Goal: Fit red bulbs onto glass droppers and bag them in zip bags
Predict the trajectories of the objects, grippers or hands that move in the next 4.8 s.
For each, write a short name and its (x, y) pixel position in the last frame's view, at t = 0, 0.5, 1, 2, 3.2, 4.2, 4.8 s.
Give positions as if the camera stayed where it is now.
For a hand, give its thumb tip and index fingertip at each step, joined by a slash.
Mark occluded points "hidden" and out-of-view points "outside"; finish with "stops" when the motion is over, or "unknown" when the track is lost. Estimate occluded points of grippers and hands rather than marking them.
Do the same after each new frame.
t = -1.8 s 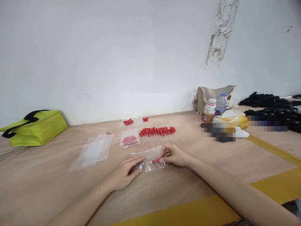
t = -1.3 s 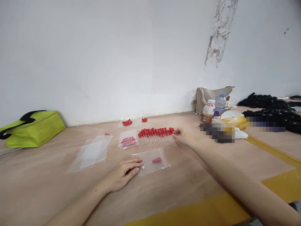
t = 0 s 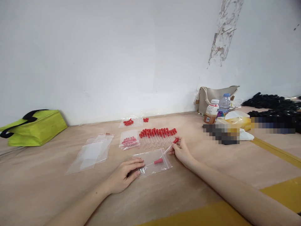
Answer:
glass dropper with red bulb: (171, 146) (162, 155) (154, 165) (154, 165) (154, 165) (154, 165) hidden
glass dropper with red bulb: hidden hidden (177, 135) (182, 132) (160, 157) (153, 162) (153, 162)
glass dropper with red bulb: hidden hidden hidden hidden (176, 137) (177, 136) (175, 143)
left hand: (140, 172)/(147, 164) (140, 172)/(146, 161) (140, 173)/(147, 165) (140, 173)/(148, 165) (141, 173)/(146, 158) (140, 174)/(148, 165) (140, 174)/(148, 163)
right hand: (172, 144)/(175, 138) (167, 152)/(167, 151) (166, 151)/(165, 152) (180, 130)/(180, 126) (166, 155)/(166, 151) (175, 135)/(174, 133) (176, 141)/(180, 134)

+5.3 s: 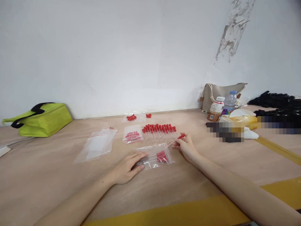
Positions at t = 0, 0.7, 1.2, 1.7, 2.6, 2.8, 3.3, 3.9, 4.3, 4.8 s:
clear zip bag: (155, 156) (155, 156) (155, 156) (154, 155) (155, 155) (156, 155) (156, 154) (156, 163) (154, 152) (119, 143)
glass dropper with red bulb: (175, 142) (157, 151) (153, 150) (153, 150) (153, 150) (153, 150) hidden hidden hidden hidden
glass dropper with red bulb: hidden (177, 133) (177, 133) (177, 130) (164, 147) (163, 147) (155, 152) hidden hidden hidden
left hand: (143, 166)/(149, 155) (143, 166)/(149, 153) (143, 165)/(149, 157) (143, 166)/(149, 155) (143, 166)/(151, 157) (142, 166)/(151, 157) (142, 165)/(151, 158) (138, 155)/(140, 149) (141, 150)/(144, 165) (127, 141)/(125, 143)
right hand: (176, 140)/(181, 134) (163, 149)/(162, 149) (178, 133)/(178, 133) (174, 127)/(175, 125) (168, 143)/(171, 142) (166, 146)/(169, 143) (166, 147)/(165, 147) (163, 157)/(168, 157) (166, 148)/(169, 150) (163, 164)/(162, 163)

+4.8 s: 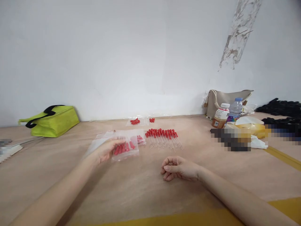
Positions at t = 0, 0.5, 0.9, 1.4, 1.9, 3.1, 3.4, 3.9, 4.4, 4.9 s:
clear zip bag: (123, 147) (122, 142) (122, 140) stops
clear zip bag: hidden hidden (100, 147) (109, 143) (147, 169) (155, 166) stops
glass dropper with red bulb: hidden hidden hidden (178, 139) (178, 139) (179, 150) (178, 151) (176, 152) (166, 162) (157, 166)
right hand: (166, 170)/(165, 168) (167, 169)/(166, 168) (168, 170)/(166, 169) (169, 160)/(171, 161) (176, 137)/(176, 139) (185, 137)/(185, 140) (185, 137)/(185, 141) (182, 140)/(182, 144) (175, 163)/(172, 156) (167, 167)/(169, 158)

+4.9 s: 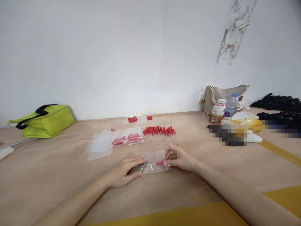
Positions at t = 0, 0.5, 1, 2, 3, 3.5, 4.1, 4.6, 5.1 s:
glass dropper with red bulb: hidden (176, 136) (173, 132) (176, 144) (158, 163) stops
glass dropper with red bulb: hidden hidden hidden hidden (177, 136) (176, 135) (177, 131) (179, 145) (171, 151)
right hand: (165, 164)/(167, 155) (171, 149)/(172, 146) (170, 133)/(171, 130) (176, 140)/(180, 138) (170, 157)/(170, 159) (172, 134)/(175, 135) (175, 132)/(179, 123) (178, 141)/(184, 133) (175, 144)/(176, 143)

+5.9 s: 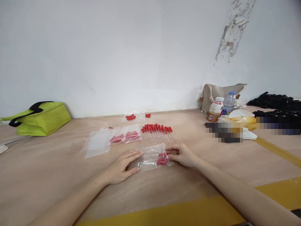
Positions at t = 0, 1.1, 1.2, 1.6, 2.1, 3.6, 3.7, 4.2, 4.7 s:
glass dropper with red bulb: (173, 134) (173, 133) (174, 134) (177, 141) (175, 141) (154, 155) stops
glass dropper with red bulb: hidden hidden hidden hidden hidden (171, 134) (171, 134) (178, 130) (177, 141)
right hand: (167, 157)/(165, 152) (169, 130)/(171, 128) unknown

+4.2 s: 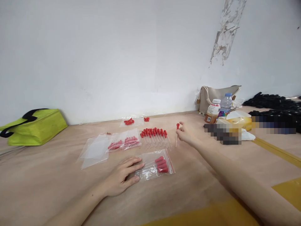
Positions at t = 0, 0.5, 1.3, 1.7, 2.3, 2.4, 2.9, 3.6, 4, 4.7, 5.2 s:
clear zip bag: (154, 165) (155, 166) (155, 166) (155, 165) (159, 159) (156, 152) (125, 165) (114, 142) stops
clear zip bag: hidden hidden hidden hidden hidden hidden hidden hidden (94, 148) (138, 165) (151, 166)
glass dropper with red bulb: (177, 134) (177, 146) (159, 159) (155, 160) hidden hidden hidden hidden hidden hidden hidden
left hand: (138, 178)/(145, 165) (138, 179)/(146, 166) (139, 179)/(146, 162) (139, 178)/(146, 162) (135, 169)/(139, 157) (132, 163)/(134, 155) (126, 158)/(125, 151) (117, 138)/(114, 128) (98, 144)/(92, 144) (134, 186)/(141, 166) (148, 184)/(151, 165)
right hand: (176, 133)/(176, 126) (175, 144)/(182, 139) (167, 157)/(164, 155) (165, 152)/(165, 153) (166, 148)/(166, 150) (166, 144)/(165, 145) (146, 178)/(148, 172) (166, 162)/(165, 160) (166, 163)/(165, 161) (171, 147)/(172, 147) (167, 137)/(168, 135)

